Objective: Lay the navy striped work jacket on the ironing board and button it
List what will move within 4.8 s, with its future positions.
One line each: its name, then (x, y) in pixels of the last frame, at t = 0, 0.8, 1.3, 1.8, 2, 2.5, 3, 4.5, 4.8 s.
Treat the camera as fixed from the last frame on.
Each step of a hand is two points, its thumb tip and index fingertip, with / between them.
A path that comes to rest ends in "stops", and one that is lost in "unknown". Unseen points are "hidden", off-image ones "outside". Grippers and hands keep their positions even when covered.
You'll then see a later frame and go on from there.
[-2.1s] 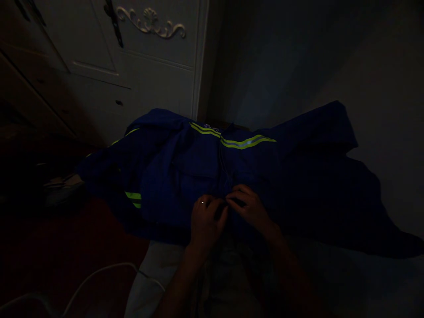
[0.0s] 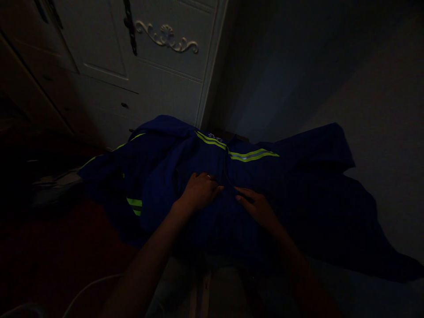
left hand: (222, 188)/(217, 191) (226, 180)/(226, 182) (220, 174)/(227, 176) (220, 174)/(226, 176) (221, 175)/(227, 176) (222, 178)/(226, 181) (228, 188)/(229, 181) (234, 191)/(232, 177) (230, 187)/(230, 180)
right hand: (237, 197)/(232, 189) (253, 191)/(237, 175) (228, 163)/(225, 165) (241, 150)/(241, 152) (242, 149)/(241, 152) (237, 182)/(230, 183) (243, 189)/(237, 190) (232, 186)/(230, 185) (231, 184)/(230, 184)

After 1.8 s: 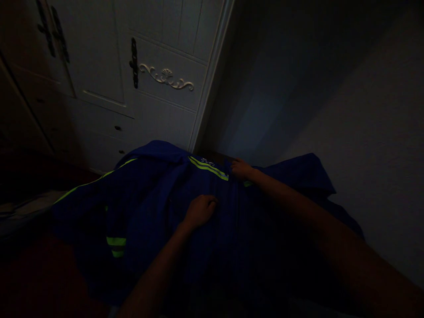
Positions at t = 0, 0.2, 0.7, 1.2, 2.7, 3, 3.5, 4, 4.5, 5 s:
left hand: (214, 203)/(220, 204) (215, 204)/(221, 205) (217, 207)/(220, 210) (223, 218)/(223, 209) (229, 221)/(226, 206) (225, 217)/(225, 209) (224, 213)/(224, 209) stops
right hand: (235, 175)/(234, 178) (235, 174)/(234, 177) (232, 211)/(224, 212) (238, 220)/(232, 221) (227, 216)/(225, 215) (226, 213)/(224, 213) (226, 213)/(223, 212) (226, 209)/(222, 207) stops

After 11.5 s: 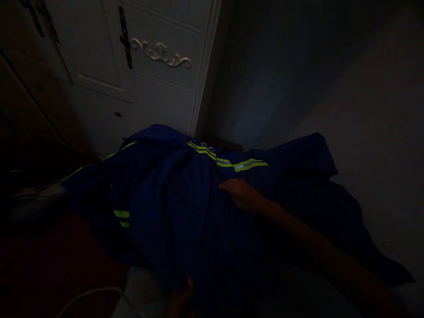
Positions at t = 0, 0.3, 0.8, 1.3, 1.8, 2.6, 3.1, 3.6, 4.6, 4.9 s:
right hand: (230, 194)/(218, 189) (218, 172)/(218, 164) (238, 174)/(230, 167) (235, 176)/(227, 177) (231, 175)/(226, 175) (227, 174)/(225, 173) (228, 177)/(227, 175) (229, 173)/(228, 173) (223, 175)/(224, 172) (223, 175)/(222, 171)

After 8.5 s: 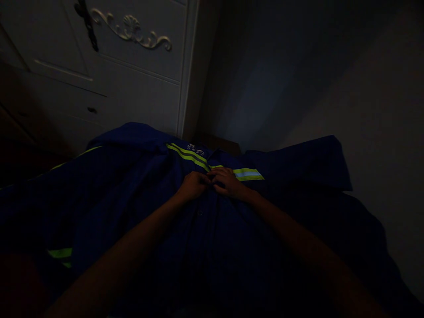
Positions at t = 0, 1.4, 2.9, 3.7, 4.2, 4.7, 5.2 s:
right hand: (214, 186)/(211, 186) (213, 184)/(211, 181) (215, 186)/(214, 185) (217, 179)/(213, 173) (217, 175)/(213, 173) (222, 171)/(223, 175) (227, 173)/(222, 164)

